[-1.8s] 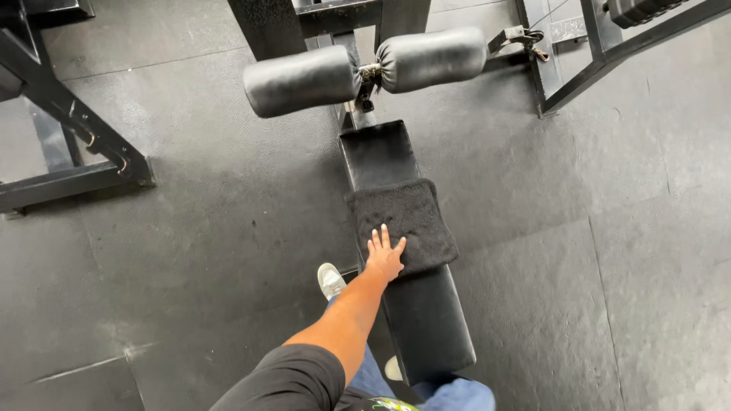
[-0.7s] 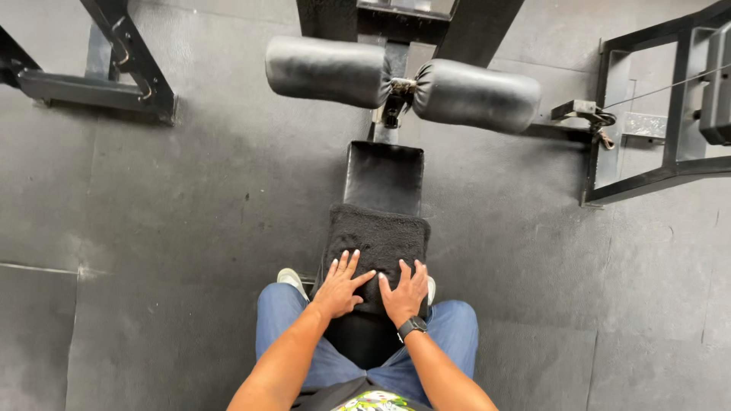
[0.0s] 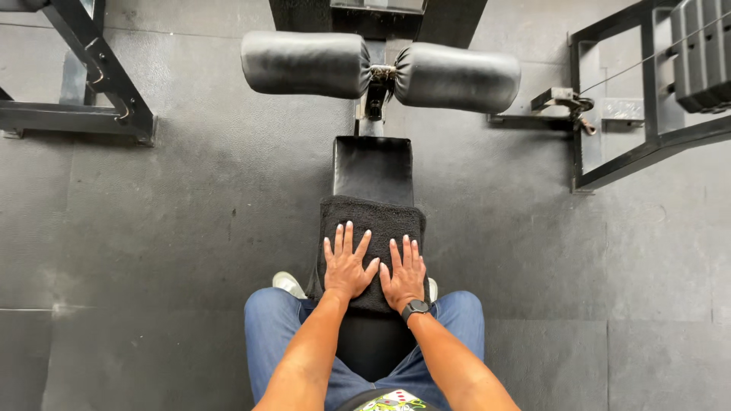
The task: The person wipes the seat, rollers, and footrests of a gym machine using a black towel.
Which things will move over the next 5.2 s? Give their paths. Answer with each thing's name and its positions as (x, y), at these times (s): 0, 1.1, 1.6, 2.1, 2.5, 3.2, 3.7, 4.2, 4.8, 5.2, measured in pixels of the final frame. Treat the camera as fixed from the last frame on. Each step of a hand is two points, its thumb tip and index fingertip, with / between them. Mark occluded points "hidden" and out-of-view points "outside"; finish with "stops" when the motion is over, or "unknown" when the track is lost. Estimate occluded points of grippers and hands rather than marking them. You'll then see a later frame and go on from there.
black towel: (370, 249) (374, 205) (372, 222) (371, 311) (373, 231) (370, 187) (355, 269) (362, 183) (363, 238) (367, 284)
left hand: (382, 266)/(372, 235) (389, 211)/(378, 181) (383, 230)/(372, 201) (380, 320)/(368, 288) (386, 240)/(375, 209) (381, 192)/(368, 166) (369, 297)/(337, 270) (374, 184)/(337, 166) (387, 258)/(363, 229) (367, 309)/(358, 276)
right hand: (378, 266)/(391, 237) (380, 210)/(392, 184) (375, 229)/(388, 202) (375, 320)/(385, 290) (381, 241)/(390, 212) (372, 191)/(383, 164) (392, 258)/(405, 237) (401, 255)/(418, 249) (412, 259)/(433, 239) (367, 309)/(371, 275)

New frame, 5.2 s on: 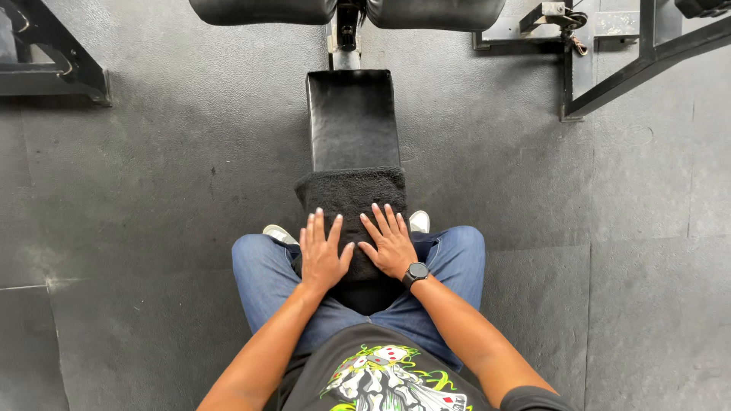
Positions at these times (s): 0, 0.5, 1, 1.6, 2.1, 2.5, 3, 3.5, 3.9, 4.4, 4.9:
black towel: (353, 223) (351, 141) (369, 121) (380, 150) (362, 164) (351, 209) (350, 113) (348, 124) (350, 214) (348, 190) (344, 115)
left hand: (356, 248)/(343, 215) (364, 154)/(350, 121) (406, 142)/(407, 115) (419, 156)/(411, 141) (377, 168)/(364, 138) (353, 215)/(332, 188) (360, 111)/(342, 81) (355, 126)/(335, 98) (347, 217)/(323, 193) (348, 194)/(323, 170) (348, 114)/(322, 90)
right hand: (355, 248)/(357, 214) (355, 161)/(364, 126) (390, 155)/(405, 146) (385, 175)/(406, 168) (366, 201)/(378, 171) (350, 246)/(351, 213) (349, 141)/(357, 108) (347, 154)/(352, 120) (347, 246)/(348, 213) (345, 222)/(346, 188) (343, 146)/(346, 111)

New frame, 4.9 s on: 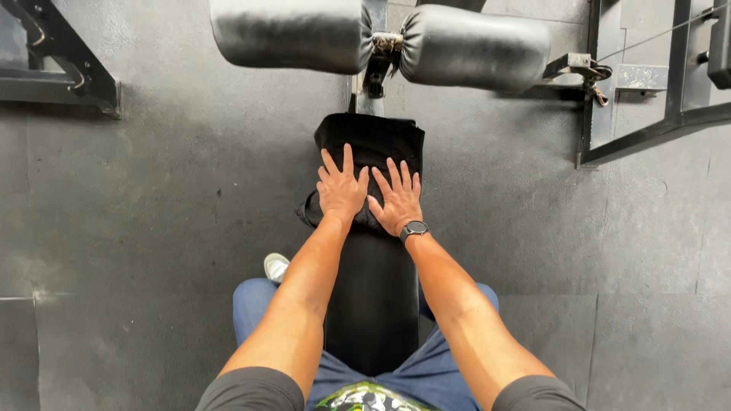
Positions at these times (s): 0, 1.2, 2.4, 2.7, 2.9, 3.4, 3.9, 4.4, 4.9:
black towel: (367, 169) (360, 248) (369, 128) (365, 120) (367, 114) (357, 128) (311, 115) (285, 12) (292, 30)
left hand: (371, 169)/(346, 142) (358, 252)/(331, 227) (374, 121)/(349, 94) (372, 118)/(346, 91) (372, 118)/(346, 91) (362, 118)/(340, 104) (289, 112)/(281, 107) outside outside
right hand: (362, 201)/(368, 165) (355, 276)/(358, 240) (370, 145)/(398, 110) (367, 141)/(397, 102) (367, 141)/(397, 101) (363, 140)/(386, 115) (314, 124)/(310, 115) (299, 17)/outside (320, 16)/outside

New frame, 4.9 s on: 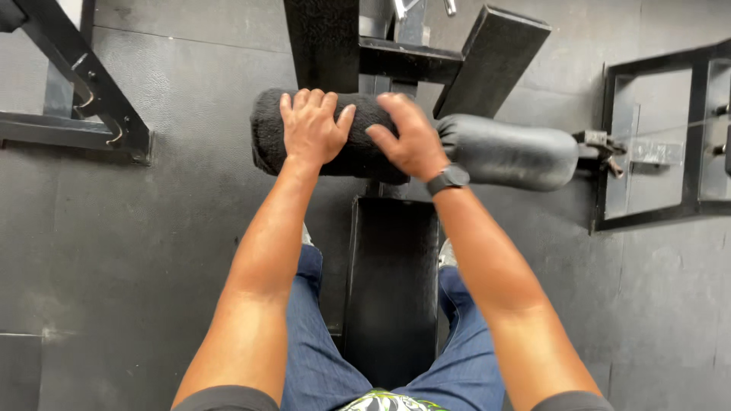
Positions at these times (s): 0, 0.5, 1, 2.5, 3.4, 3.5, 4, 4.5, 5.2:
black towel: (331, 135) (345, 134) (345, 122) outside (328, 59) (334, 20) (326, 37) (336, 56) (339, 5)
left hand: (361, 109)/(337, 101) (362, 113)/(334, 109) (369, 105)/(343, 91) outside (335, 73)/(357, 65) (343, 22)/(357, 14) (325, 42)/(342, 29) (336, 61)/(354, 52) outside
right hand: (361, 130)/(373, 92) (461, 124)/(482, 117) (464, 119)/(489, 108) (477, 134)/(487, 119) (475, 132)/(487, 117) (473, 133)/(485, 116) (476, 132)/(488, 116) (480, 128)/(489, 113) (480, 126)/(489, 112)

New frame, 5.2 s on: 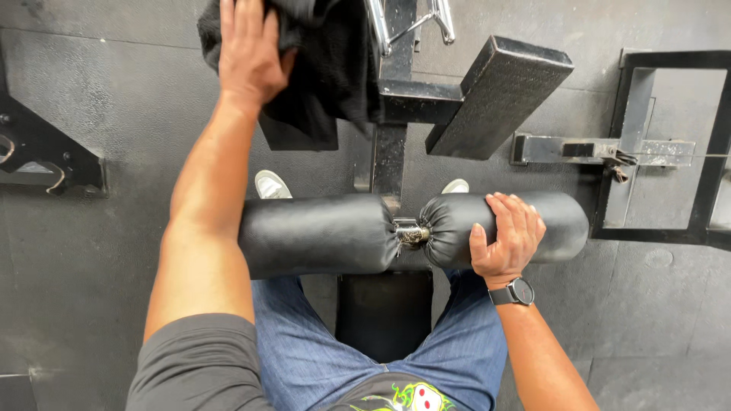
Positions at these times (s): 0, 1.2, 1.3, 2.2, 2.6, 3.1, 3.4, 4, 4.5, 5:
black towel: (299, 59) (292, 65) (294, 61) (311, 63) (277, 59) (280, 87) (279, 89) (289, 69) (299, 69) (297, 66)
left hand: (308, 47)/(280, 3) (295, 33)/(272, 4) (299, 24)/(273, 21) (372, 42)/(352, 21) (254, 32)/(240, 2) (276, 120)/(254, 95) (277, 103)/(268, 102) (327, 109)/(299, 99) (347, 60)/(325, 9) (304, 53)/(277, 8)

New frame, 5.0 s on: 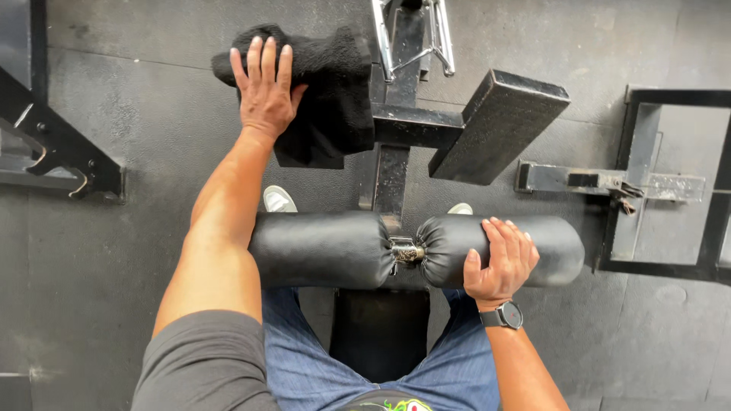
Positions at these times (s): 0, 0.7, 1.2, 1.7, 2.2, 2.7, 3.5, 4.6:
black towel: (308, 91) (321, 105) (324, 113) (405, 117) (393, 128) (395, 123) (397, 122) (416, 125)
left hand: (316, 79)/(294, 40) (341, 118)/(353, 94) (325, 127)/(350, 109) (447, 136)/(464, 103) (408, 135)/(409, 94) (409, 134)/(412, 92) (418, 129)/(406, 88) (420, 123)/(431, 116)

